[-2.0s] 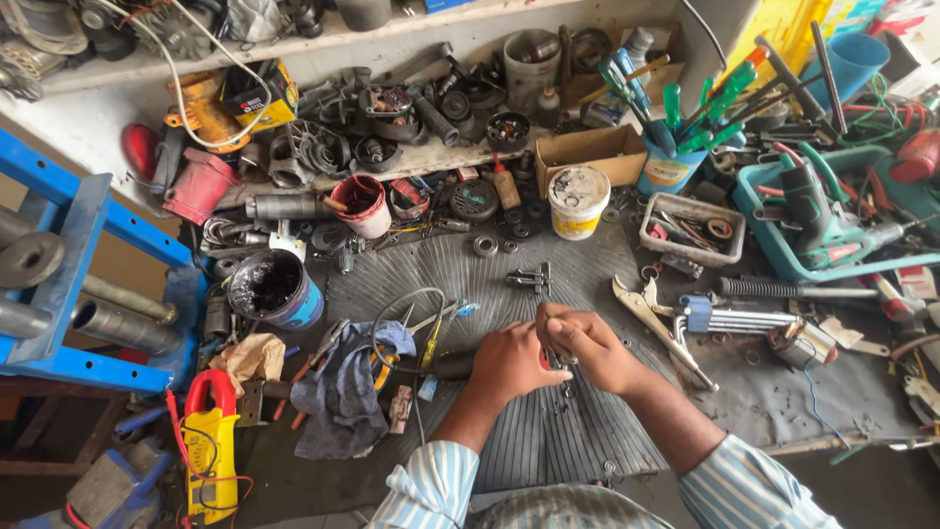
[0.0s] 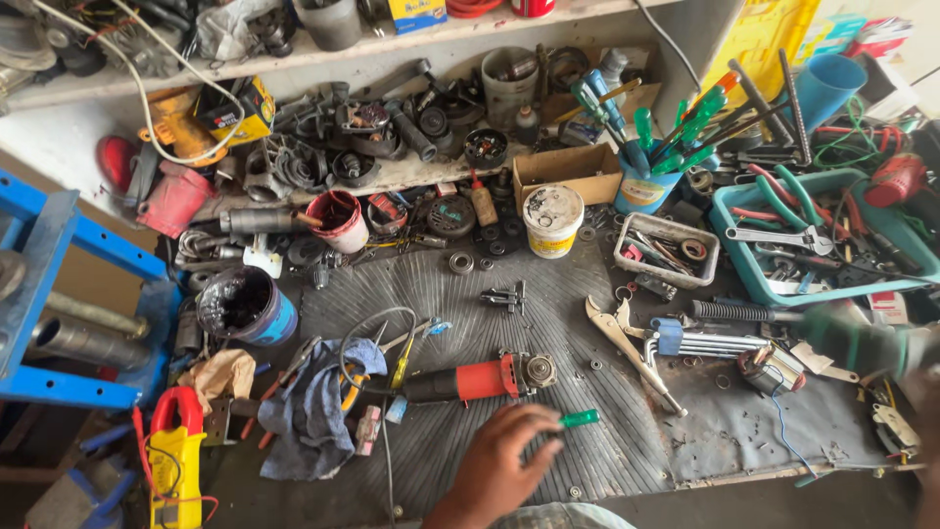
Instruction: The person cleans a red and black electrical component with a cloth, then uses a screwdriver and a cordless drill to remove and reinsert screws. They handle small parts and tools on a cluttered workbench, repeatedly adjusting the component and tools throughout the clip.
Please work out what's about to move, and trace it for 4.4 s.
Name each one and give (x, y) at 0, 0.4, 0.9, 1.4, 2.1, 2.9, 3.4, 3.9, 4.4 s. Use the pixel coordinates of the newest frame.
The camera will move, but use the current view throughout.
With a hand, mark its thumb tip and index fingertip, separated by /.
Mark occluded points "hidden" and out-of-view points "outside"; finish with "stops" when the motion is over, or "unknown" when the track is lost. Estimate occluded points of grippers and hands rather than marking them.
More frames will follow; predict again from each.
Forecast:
green and black cordless drill: hidden (621, 442) (602, 479) (583, 482) (633, 368) (577, 307) (566, 309) (560, 306) (552, 305)
small green screwdriver with steel shaft: (570, 422) (539, 414) stops
left hand: (559, 448)/(553, 421) (565, 447)/(556, 427) (548, 469)/(543, 443) (546, 473)/(546, 449) (553, 375)/(548, 365) (553, 352)/(560, 335) (549, 350)/(554, 338) (525, 387)/(508, 335) (513, 399)/(500, 347)

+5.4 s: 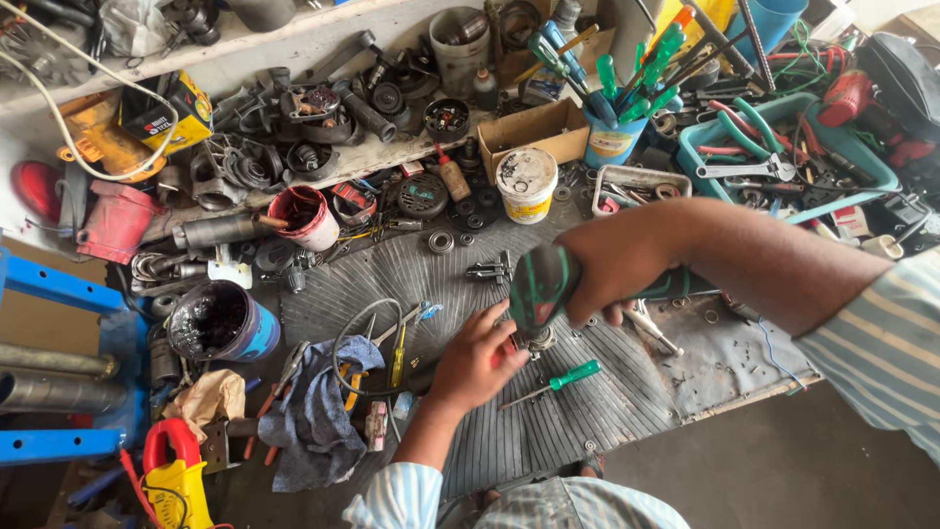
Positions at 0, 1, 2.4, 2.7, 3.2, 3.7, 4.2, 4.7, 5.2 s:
green and black cordless drill: (549, 287) (540, 311) (547, 322) (542, 320) (542, 316) (605, 323) (647, 331) (625, 334) (616, 328)
left hand: (527, 357)/(513, 329) (530, 349)/(516, 339) (528, 364)/(509, 302) (526, 363)/(508, 300) (527, 366)/(514, 302) (532, 367)/(520, 301) (561, 349)/(545, 292) stops
right hand: (579, 325)/(565, 314) (564, 345)/(568, 337) (549, 358)/(549, 340) (547, 354)/(540, 333) (551, 349)/(553, 335) (598, 367)/(572, 340) (636, 375)/(613, 347) (618, 373)/(605, 351) (613, 369)/(594, 338)

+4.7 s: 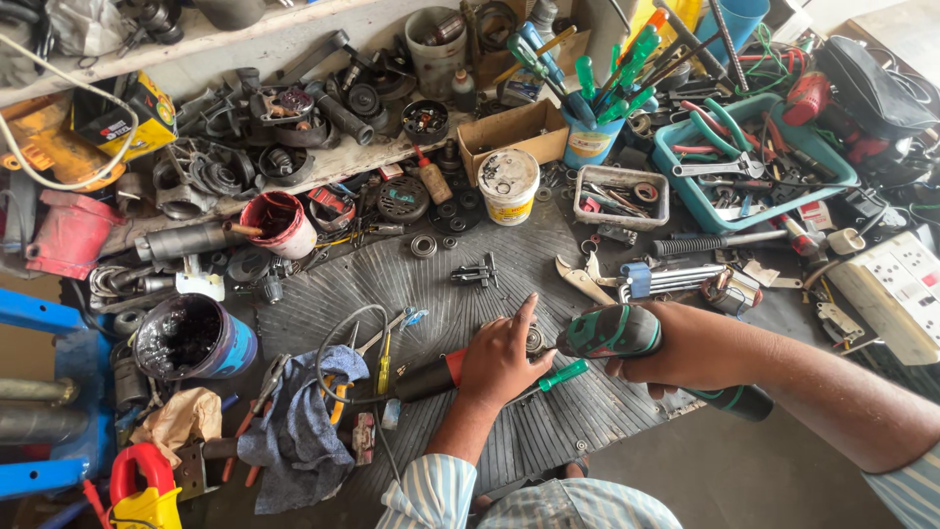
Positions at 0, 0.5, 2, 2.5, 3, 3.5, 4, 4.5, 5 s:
green and black cordless drill: (620, 335) (611, 329) (575, 315) (592, 309) (551, 278) (551, 286) (549, 302) (544, 291) (549, 285)
left hand: (551, 352)/(532, 292) (547, 354)/(530, 296) (534, 351)/(527, 319) (532, 347)/(535, 304) (517, 324)/(514, 313) (515, 329)/(514, 318) (516, 332)/(516, 319) (518, 375)/(493, 325) (516, 373)/(495, 332)
right hand: (616, 375)/(601, 353) (610, 370)/(589, 340) (594, 350)/(585, 335) (598, 354)/(593, 337) (554, 329)/(577, 326) (557, 335)/(578, 330) (558, 348)/(580, 340) (552, 337)/(569, 329) (563, 334)/(572, 326)

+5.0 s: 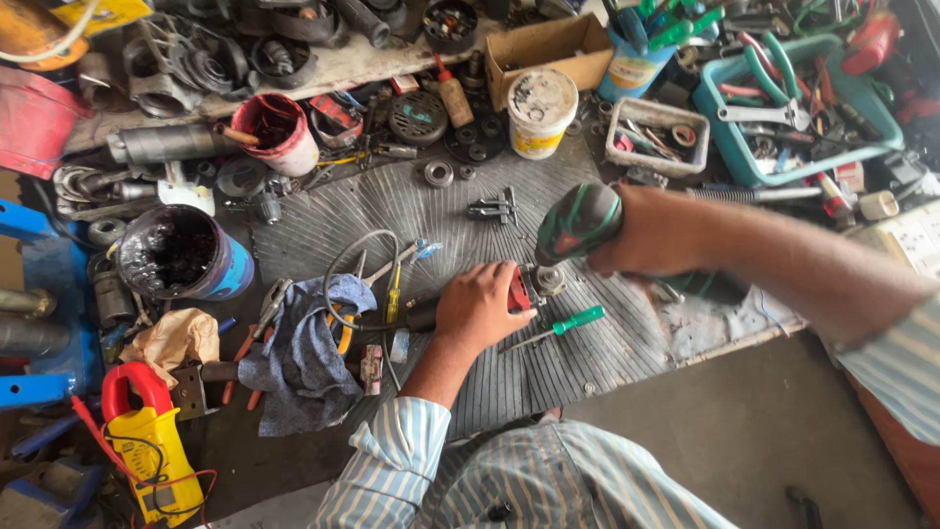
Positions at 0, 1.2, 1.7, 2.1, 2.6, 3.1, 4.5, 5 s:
green and black cordless drill: (585, 225) (636, 263) (659, 336) (680, 319) stops
large green screwdriver with yellow shaft: hidden hidden hidden hidden hidden (886, 25) (581, 241) (584, 248)
red and black angle grinder: (485, 301) (481, 303) (486, 302) (499, 305) (504, 307) (494, 302) (482, 304) (481, 303)
left hand: (531, 315)/(512, 271) (531, 317)/(513, 268) (534, 319)/(517, 269) (549, 324)/(527, 273) (557, 322)/(533, 275) (546, 318)/(523, 271) (547, 288)/(550, 274) (549, 290)/(553, 277)
right hand: (599, 277)/(607, 271) (630, 301)/(612, 278) (692, 345)/(635, 298) (725, 87)/(736, 46) outside (929, 22)/(882, 27) (607, 201)/(576, 210) (612, 213)/(582, 220)

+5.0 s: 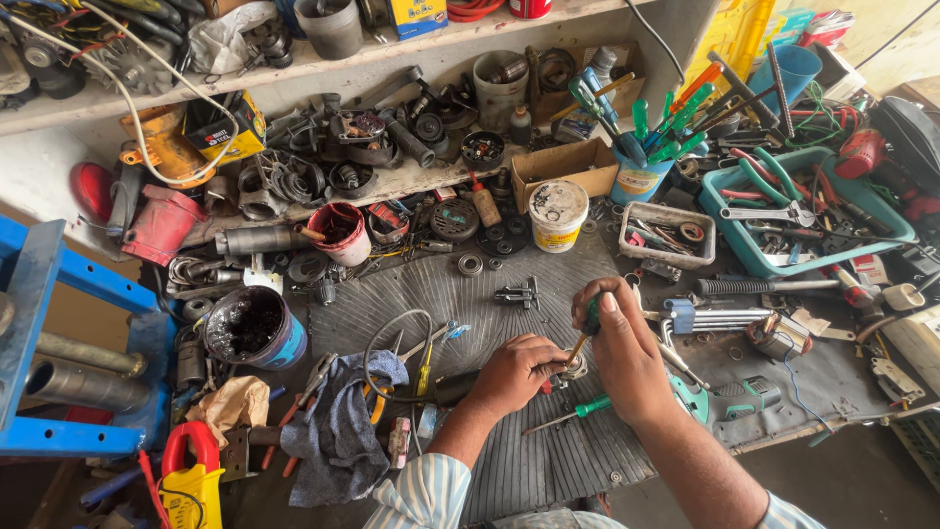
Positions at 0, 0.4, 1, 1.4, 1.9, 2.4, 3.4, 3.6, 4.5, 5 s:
large green screwdriver with yellow shaft: (586, 329) (591, 332) (601, 354) (596, 349) (592, 361) (621, 348) (594, 365) (589, 368) (662, 338) hidden
blue-grey cloth rag: (336, 429) (336, 429) (336, 429) (336, 429) (336, 429) (336, 429) (336, 429) (336, 429) (582, 314) (639, 329)
red and black angle grinder: (502, 381) (503, 380) (514, 379) (515, 381) (517, 382) (515, 383) (516, 380) (514, 381) (493, 400) (493, 400)
left hand: (565, 370)/(569, 358) (562, 370)/(569, 357) (550, 406)/(546, 342) (550, 403)/(545, 344) (547, 400)/(539, 346) (538, 400)/(541, 344) (542, 399)/(545, 347) (540, 394)/(537, 347) (578, 364)/(564, 335) (626, 345)/(622, 313)
right hand: (608, 299)/(584, 305) (611, 309)/(586, 309) (622, 328)/(605, 351) (629, 321)/(608, 341) (636, 338)/(612, 355) (624, 347)/(610, 362) (628, 332)/(628, 369) (635, 343)/(625, 371) (619, 352)/(619, 323) (644, 316)/(634, 300)

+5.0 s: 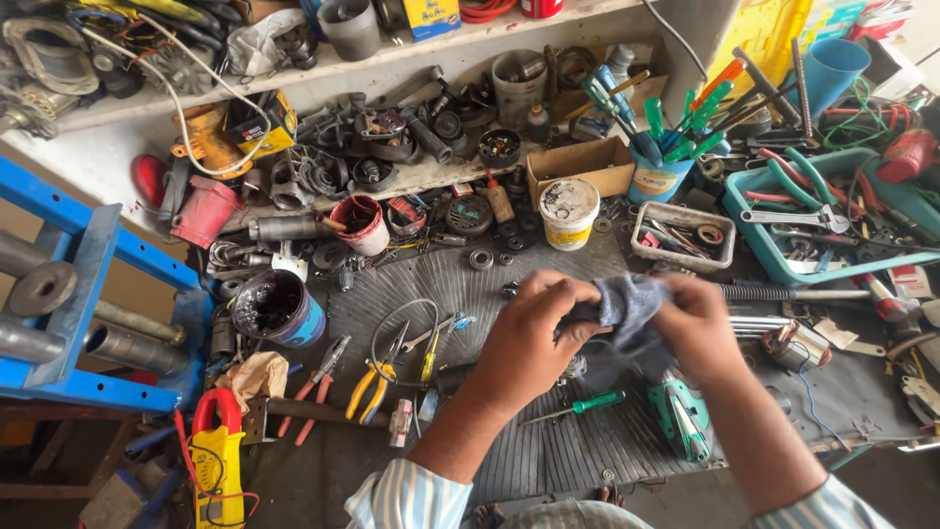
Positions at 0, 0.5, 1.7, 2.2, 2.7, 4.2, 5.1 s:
large green screwdriver with yellow shaft: hidden hidden hidden hidden hidden (580, 375) (581, 311)
blue-grey cloth rag: (626, 320) (601, 315) (595, 323) hidden hidden (593, 319) (873, 301)
red and black angle grinder: (470, 378) (470, 378) (531, 370) (542, 363) (546, 365) (510, 369) (516, 369)
left hand: (597, 329)/(591, 297) (576, 322)/(560, 292) (545, 397)/(540, 337) (547, 352)/(546, 329) (549, 356)/(549, 331) (552, 391)/(540, 334) (536, 327)/(527, 324)
right hand: (632, 308)/(626, 293) (599, 296)/(596, 272) (571, 323)/(578, 310) (588, 329)/(589, 336) (579, 325)/(579, 339) (590, 313)/(593, 283) (869, 282)/(876, 277)

